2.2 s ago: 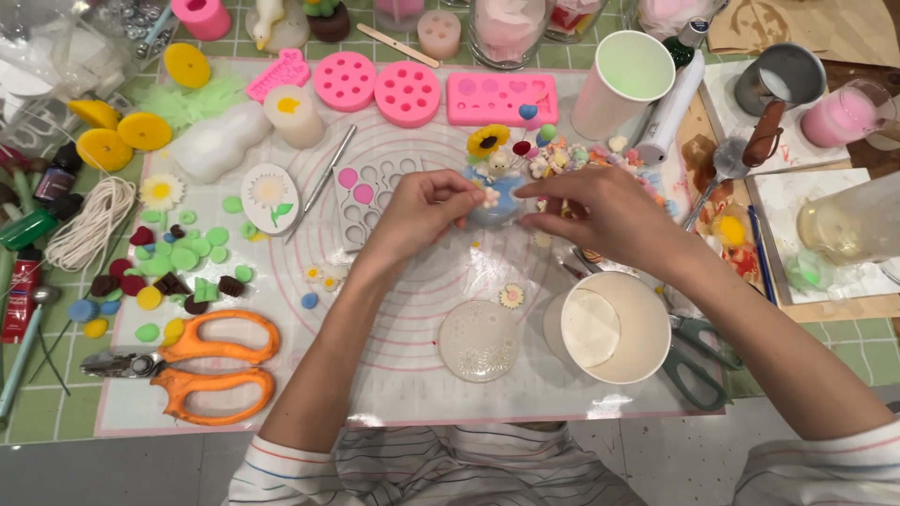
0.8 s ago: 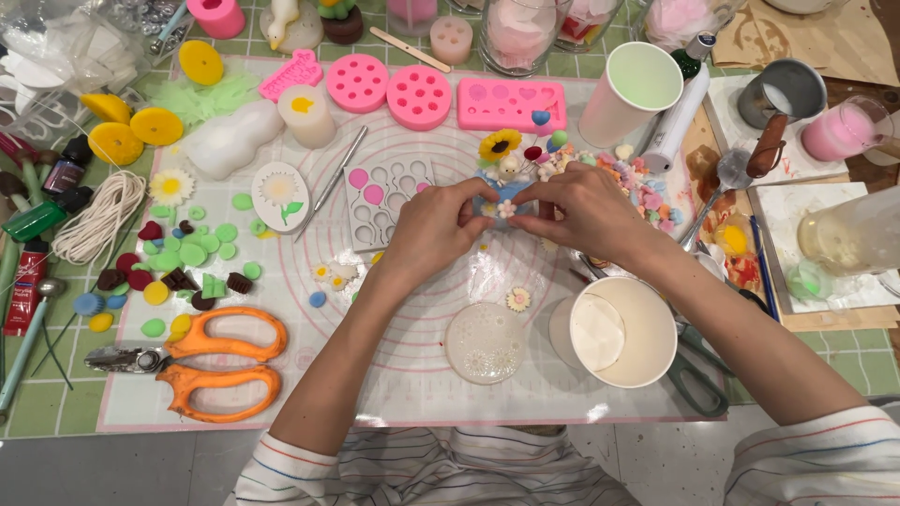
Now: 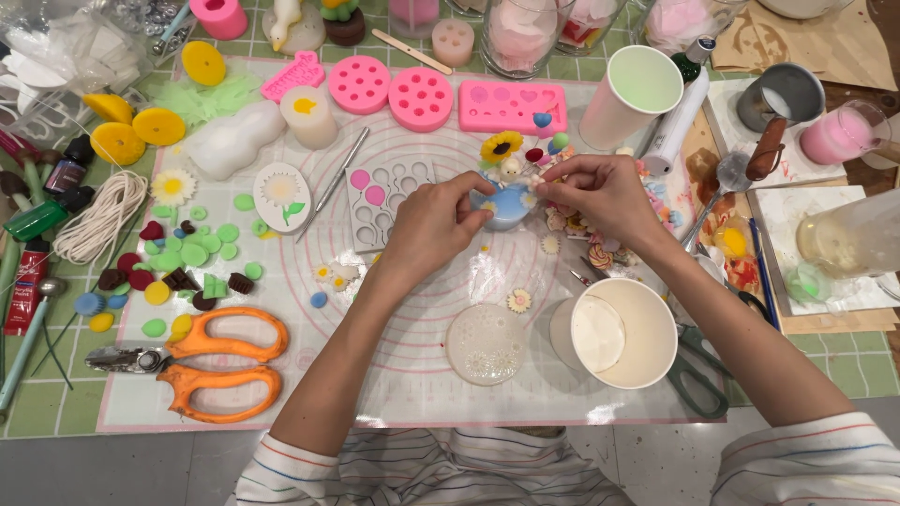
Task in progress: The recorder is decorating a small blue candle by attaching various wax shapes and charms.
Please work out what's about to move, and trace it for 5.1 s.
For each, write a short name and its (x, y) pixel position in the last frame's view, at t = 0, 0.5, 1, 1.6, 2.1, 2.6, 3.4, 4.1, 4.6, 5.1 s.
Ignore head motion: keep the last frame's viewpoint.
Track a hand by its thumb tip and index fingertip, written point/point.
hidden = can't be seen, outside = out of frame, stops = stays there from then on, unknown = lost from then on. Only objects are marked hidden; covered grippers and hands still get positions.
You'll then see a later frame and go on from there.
left hand: (487, 217)/(489, 196) (487, 217)/(488, 196) (488, 216)/(487, 195) (486, 215)/(488, 193) (484, 210)/(484, 189) (485, 210)/(485, 189) (480, 206)/(481, 184) (482, 199)/(481, 181) (482, 199)/(481, 181) (475, 199)/(485, 181)
right hand: (546, 190)/(545, 183) (541, 185)/(535, 179) (540, 186)/(535, 181) (542, 188)/(536, 181) (541, 188)/(537, 185) (542, 186)/(537, 183) (547, 187)/(541, 180) (533, 188)/(532, 182) (548, 191)/(549, 187) (535, 206)/(539, 202)

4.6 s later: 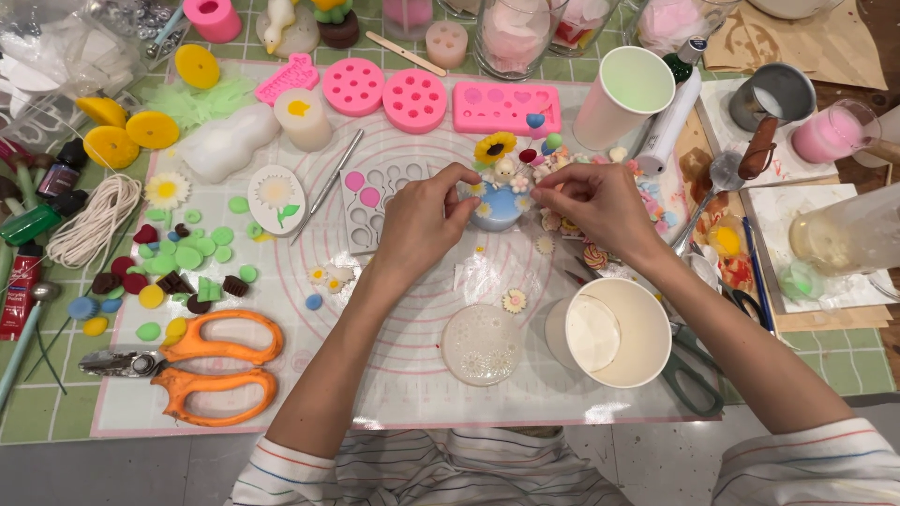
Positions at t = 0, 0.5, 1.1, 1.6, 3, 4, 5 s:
small pale wax daisy with yellow center: (523, 202) (520, 204) (501, 212) (504, 224) stops
left hand: (476, 202)/(474, 185) (468, 202)/(478, 184) (474, 206)/(478, 187) (483, 231)/(488, 206) (306, 276)/(306, 264) (328, 267)/(329, 261) (401, 264)/(398, 249)
right hand: (541, 194)/(542, 190) (528, 209)/(532, 205) (517, 205)/(514, 202) (559, 263)/(546, 236) (571, 273)/(566, 263) (565, 280)/(557, 271) (629, 231)/(619, 200)

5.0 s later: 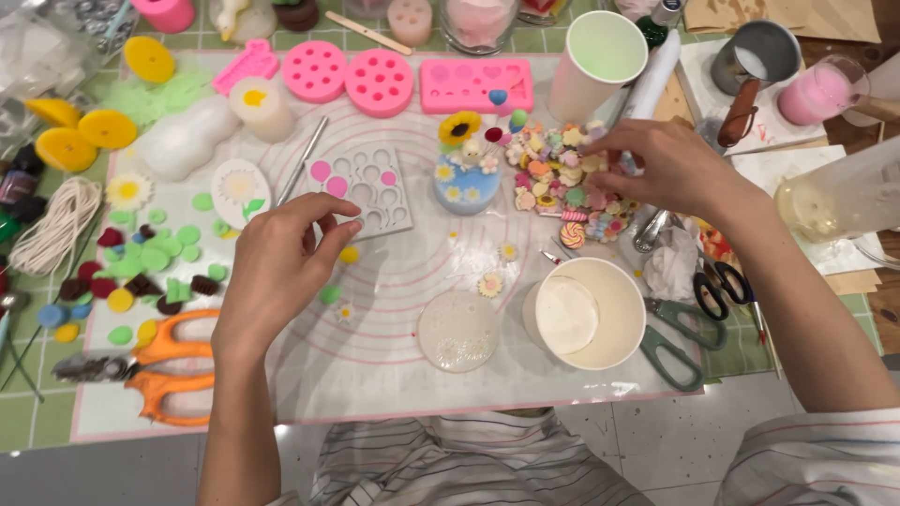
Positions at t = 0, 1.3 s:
blue candle with sunflower and charms: (465, 183) (445, 170)
small white wax flower with pink center: (488, 163) (468, 153)
small pale wax daisy with yellow center: (471, 194) (453, 183)
left hand: (355, 229)/(352, 215) (465, 194)/(379, 93)
right hand: (595, 182)/(585, 151) (595, 198)/(589, 170)

